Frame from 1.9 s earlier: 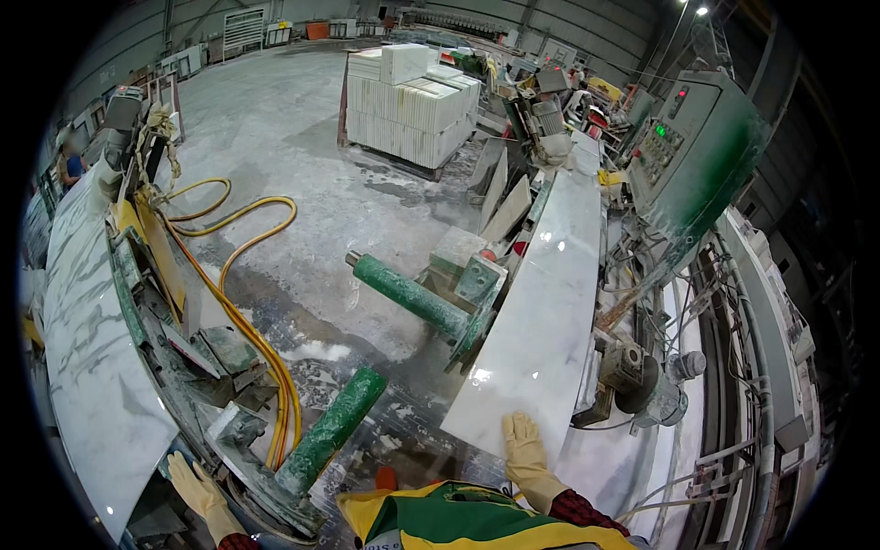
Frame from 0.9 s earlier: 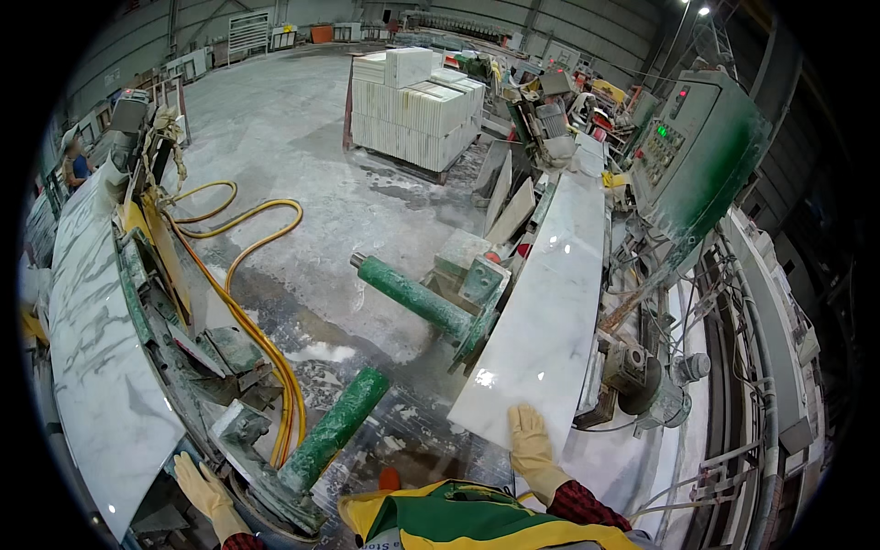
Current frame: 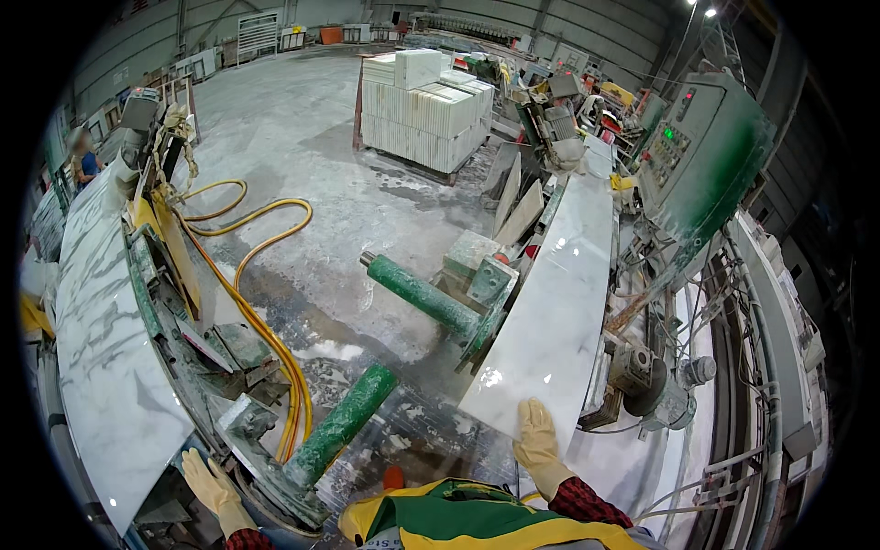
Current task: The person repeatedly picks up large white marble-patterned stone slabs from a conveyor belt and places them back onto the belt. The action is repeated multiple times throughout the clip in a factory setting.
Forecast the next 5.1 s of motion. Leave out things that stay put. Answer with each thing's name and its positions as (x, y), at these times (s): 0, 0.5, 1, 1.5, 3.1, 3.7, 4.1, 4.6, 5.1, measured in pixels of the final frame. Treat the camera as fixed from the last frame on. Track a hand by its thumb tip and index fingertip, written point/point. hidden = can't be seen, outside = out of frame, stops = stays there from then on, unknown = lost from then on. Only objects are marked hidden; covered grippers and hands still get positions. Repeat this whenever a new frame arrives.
plain white marble slab: (545, 338) (547, 337) (546, 333) (547, 331) (547, 327) (548, 323) stops
left hand: (206, 464)/(189, 449) (207, 467)/(190, 452) (209, 469)/(191, 454) (209, 470)/(192, 455) (216, 477)/(197, 463) (217, 482)/(199, 466) (220, 482)/(200, 467) (221, 485)/(202, 470) (223, 487)/(205, 473)

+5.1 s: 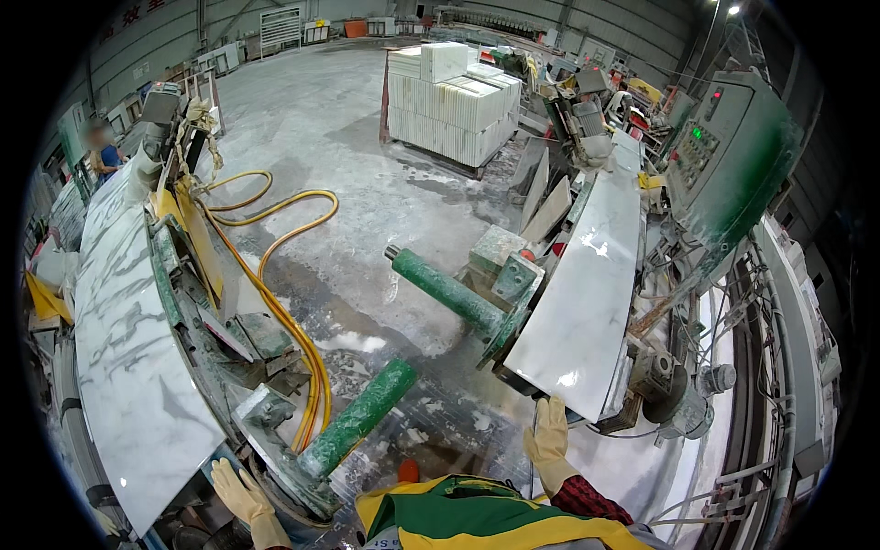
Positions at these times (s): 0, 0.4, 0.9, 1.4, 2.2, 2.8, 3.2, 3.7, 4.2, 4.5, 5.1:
left hand: (237, 473)/(220, 459) (235, 476)/(216, 461) (217, 466)/(198, 450) (224, 461)/(206, 445) (271, 495)/(248, 475) outside outside (186, 542)/(195, 537) (160, 525)/(147, 513) stops
right hand: (529, 430)/(543, 400) (519, 492)/(520, 487) (508, 482)/(512, 479) (513, 493)/(518, 487) (460, 546)/(462, 546) (247, 524)/(249, 488) outside/(185, 522) (234, 521)/(208, 505) (237, 463)/(224, 445) stops

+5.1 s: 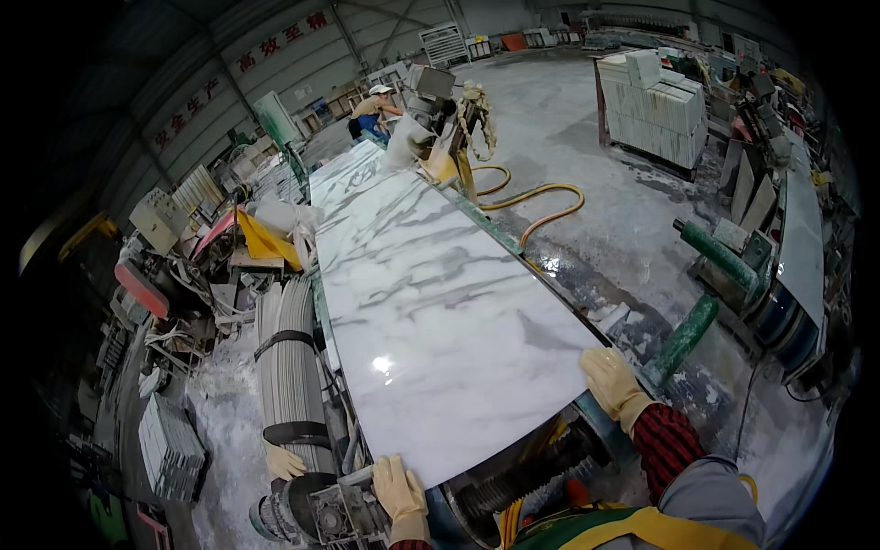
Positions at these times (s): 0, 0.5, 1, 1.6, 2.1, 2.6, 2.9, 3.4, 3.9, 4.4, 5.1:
right hand: (590, 380)/(584, 361) (592, 382)/(586, 363) (594, 383)/(589, 366) (597, 385)/(591, 367) (599, 386)/(593, 369) (600, 387)/(595, 371) (601, 389)/(597, 371) (602, 392)/(597, 372) (604, 394)/(599, 375) stops

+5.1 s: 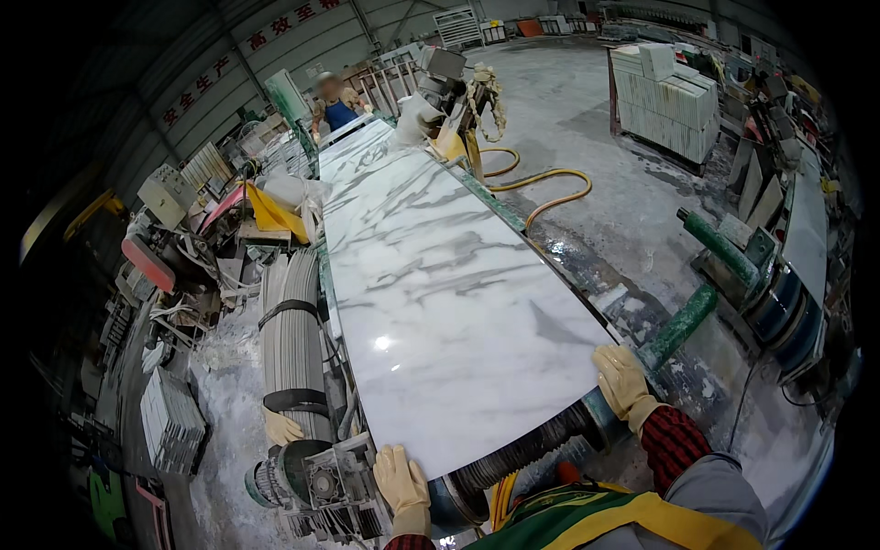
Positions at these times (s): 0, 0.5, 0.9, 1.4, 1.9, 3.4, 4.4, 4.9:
left hand: (413, 464)/(399, 448) (414, 466)/(400, 449) (420, 438)/(407, 415) (418, 427)/(404, 407) (421, 431)/(406, 409) (426, 449)/(410, 435) stops
right hand: (602, 377)/(598, 358) (601, 377)/(598, 359) (576, 356)/(571, 335) (562, 339)/(555, 317) (548, 317)/(541, 298) (620, 381)/(619, 360) (625, 384)/(622, 363) (622, 397)/(624, 374)

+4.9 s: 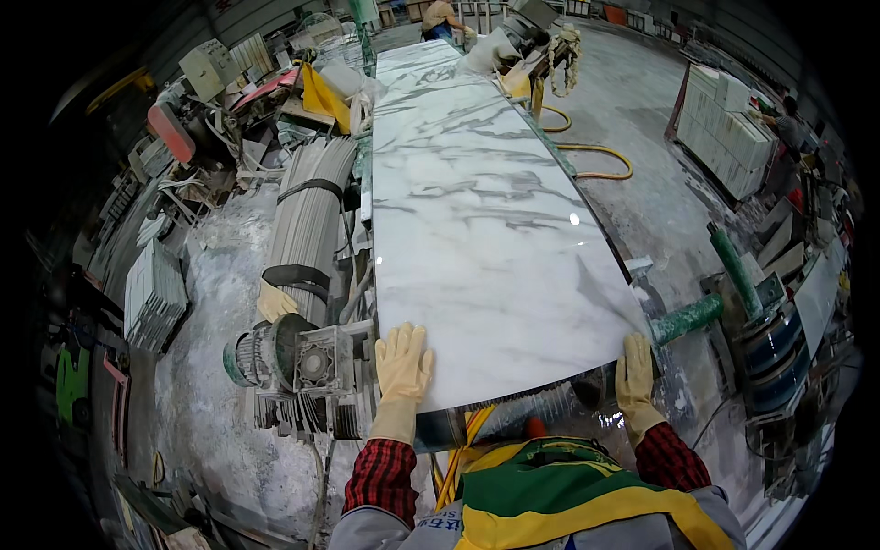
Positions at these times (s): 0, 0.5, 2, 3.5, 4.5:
white marble slab with a grey patch: (503, 323) (503, 323) (503, 323) (509, 335) (527, 369)
right hand: (624, 359)/(631, 338) (624, 362)/(630, 342) (624, 371)/(632, 350) (628, 391)/(629, 381) (561, 421)/(549, 422)

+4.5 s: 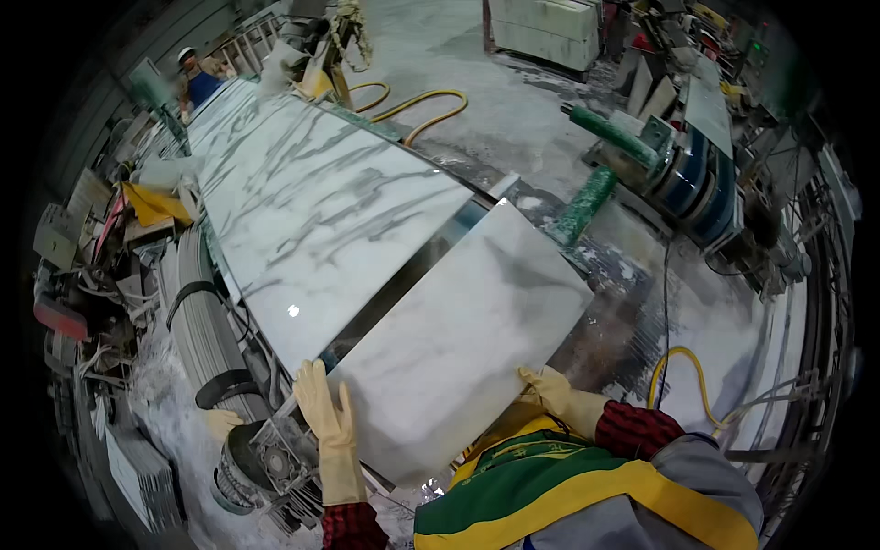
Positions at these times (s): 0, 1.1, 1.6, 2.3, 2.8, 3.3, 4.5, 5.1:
white marble slab with a grey patch: (461, 341) (594, 197) (672, 231) (679, 215) (694, 192) (696, 184) (699, 183) (698, 177)
left hand: (342, 386)/(318, 364) (535, 241)/(524, 258) (639, 224)/(631, 236) (659, 186)/(643, 197) (671, 169)/(659, 180) (670, 165)/(658, 177) (684, 174)/(689, 157) (695, 174)/(697, 161)
right hand: (521, 368)/(512, 374) (666, 220)/(655, 222) (723, 239)/(726, 226) (715, 219)/(710, 230) (713, 235)/(707, 239) (721, 215)/(712, 224) (724, 223)/(721, 236) (705, 199)/(713, 189)

